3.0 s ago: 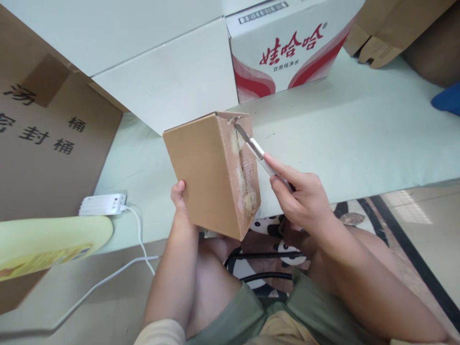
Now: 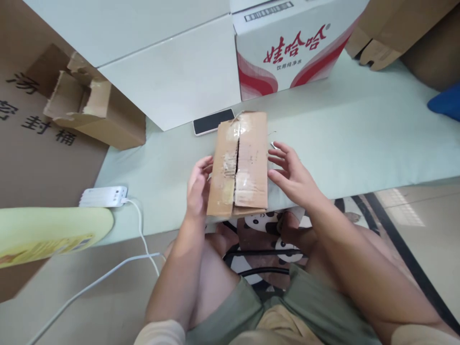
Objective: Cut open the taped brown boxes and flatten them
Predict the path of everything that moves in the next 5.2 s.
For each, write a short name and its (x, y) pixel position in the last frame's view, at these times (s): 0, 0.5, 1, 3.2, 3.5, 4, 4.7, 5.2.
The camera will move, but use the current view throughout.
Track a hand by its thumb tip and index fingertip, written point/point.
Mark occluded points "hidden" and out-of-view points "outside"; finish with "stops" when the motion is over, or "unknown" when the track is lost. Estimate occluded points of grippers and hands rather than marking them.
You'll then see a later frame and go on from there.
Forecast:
small brown cardboard box: (239, 165) (221, 154) (231, 148) (237, 159) (236, 148) (289, 105) (385, 26) (385, 26)
left hand: (204, 178)/(212, 162) (175, 165)/(186, 158) (199, 166)/(198, 165) (164, 159)/(189, 161) (177, 160)/(186, 159) (193, 163)/(194, 162) (191, 159)/(194, 161) (173, 169)/(168, 169)
right hand: (264, 171)/(270, 143) (265, 173)/(261, 166) (272, 172)/(263, 149) (287, 160)/(285, 158) (279, 161)/(284, 163) unknown

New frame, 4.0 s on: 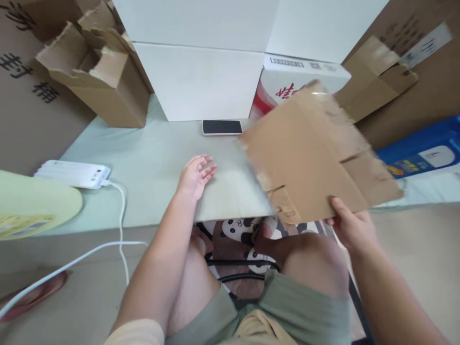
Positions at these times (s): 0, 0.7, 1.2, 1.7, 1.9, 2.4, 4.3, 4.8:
small brown cardboard box: (288, 133) (351, 103) stops
small brown cardboard box: (99, 81) (99, 81) (99, 81) (99, 81) (110, 91) (181, 154) hidden (228, 148)
left hand: (204, 158)/(204, 158) (203, 154)/(205, 157) (188, 158)/(182, 157) (160, 150)/(153, 152) (147, 152)/(139, 155) (95, 154)/(98, 152) unknown

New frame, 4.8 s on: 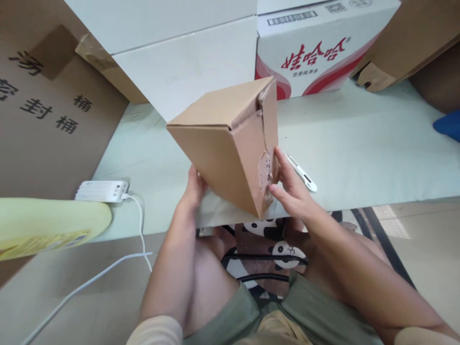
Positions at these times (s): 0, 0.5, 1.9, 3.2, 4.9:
small brown cardboard box: (230, 146) (246, 155) (239, 159) (235, 157) (251, 174)
silver utility knife: (302, 173) (302, 173) (317, 146) (303, 217) hidden
left hand: (190, 158)/(213, 164) (212, 168)/(212, 175) (229, 197)/(236, 177) (229, 199)/(241, 173) unknown
right hand: (268, 186)/(268, 147) (274, 178)/(264, 155) (306, 160)/(312, 148) (267, 203)/(265, 199) (315, 156)/(299, 155)

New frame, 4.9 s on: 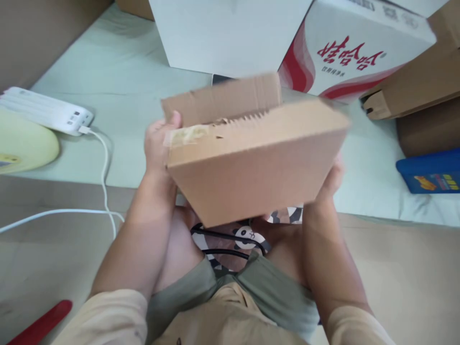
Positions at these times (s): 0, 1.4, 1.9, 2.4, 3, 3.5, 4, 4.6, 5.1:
small brown cardboard box: (252, 153) (248, 183) (258, 183) (258, 185) (251, 171) (234, 137) (241, 138) (255, 141) (232, 147)
right hand: (325, 152)/(306, 149) (317, 145)/(298, 155) unknown

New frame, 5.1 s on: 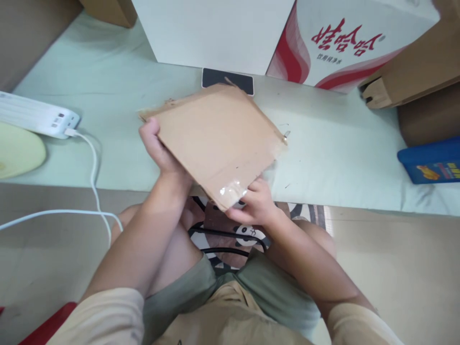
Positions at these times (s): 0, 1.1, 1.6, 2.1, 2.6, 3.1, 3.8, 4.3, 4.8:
small brown cardboard box: (217, 144) (249, 141) outside outside (430, 68) stops
small brown cardboard box: (109, 11) (109, 11) (109, 11) (109, 11) (109, 11) (109, 11) outside (149, 118) (173, 63)
left hand: (154, 114)/(181, 106) (147, 108)/(167, 109) (150, 101)/(169, 113) (153, 102)/(170, 113) (143, 105)/(157, 113) (167, 112)/(159, 113) (130, 100)/(118, 101) (37, 65)/(64, 64) (108, 64)/(152, 85)
right hand: (218, 203)/(223, 199) (308, 166)/(300, 162) (404, 167)/(412, 177) unknown

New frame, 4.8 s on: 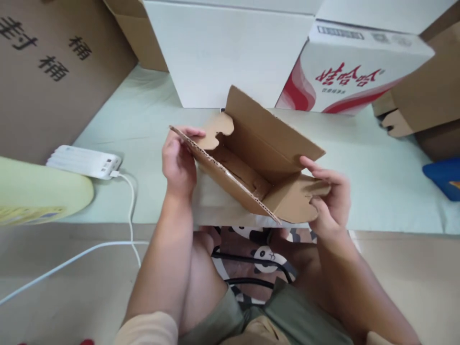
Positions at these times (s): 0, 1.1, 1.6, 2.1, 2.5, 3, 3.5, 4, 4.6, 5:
small brown cardboard box: (248, 158) (218, 162) (250, 131) (239, 135) (231, 138) (229, 135) (231, 146) (228, 147) (227, 145) (218, 132)
silver utility knife: (294, 172) (294, 172) (294, 172) (294, 172) (295, 166) (305, 163) (314, 161) (300, 165) (283, 176) (289, 183)
left hand: (168, 132)/(194, 137) (168, 139)/(176, 130) (221, 154)/(232, 165) unknown
right hand: (306, 194)/(307, 181) (284, 186)/(279, 163) (287, 197)/(288, 155) (301, 198)/(287, 182) (282, 184)/(281, 180) (312, 178)/(305, 163) (323, 177)/(316, 161) (306, 181)/(299, 164) (289, 190)/(278, 175) (295, 192)/(284, 176)

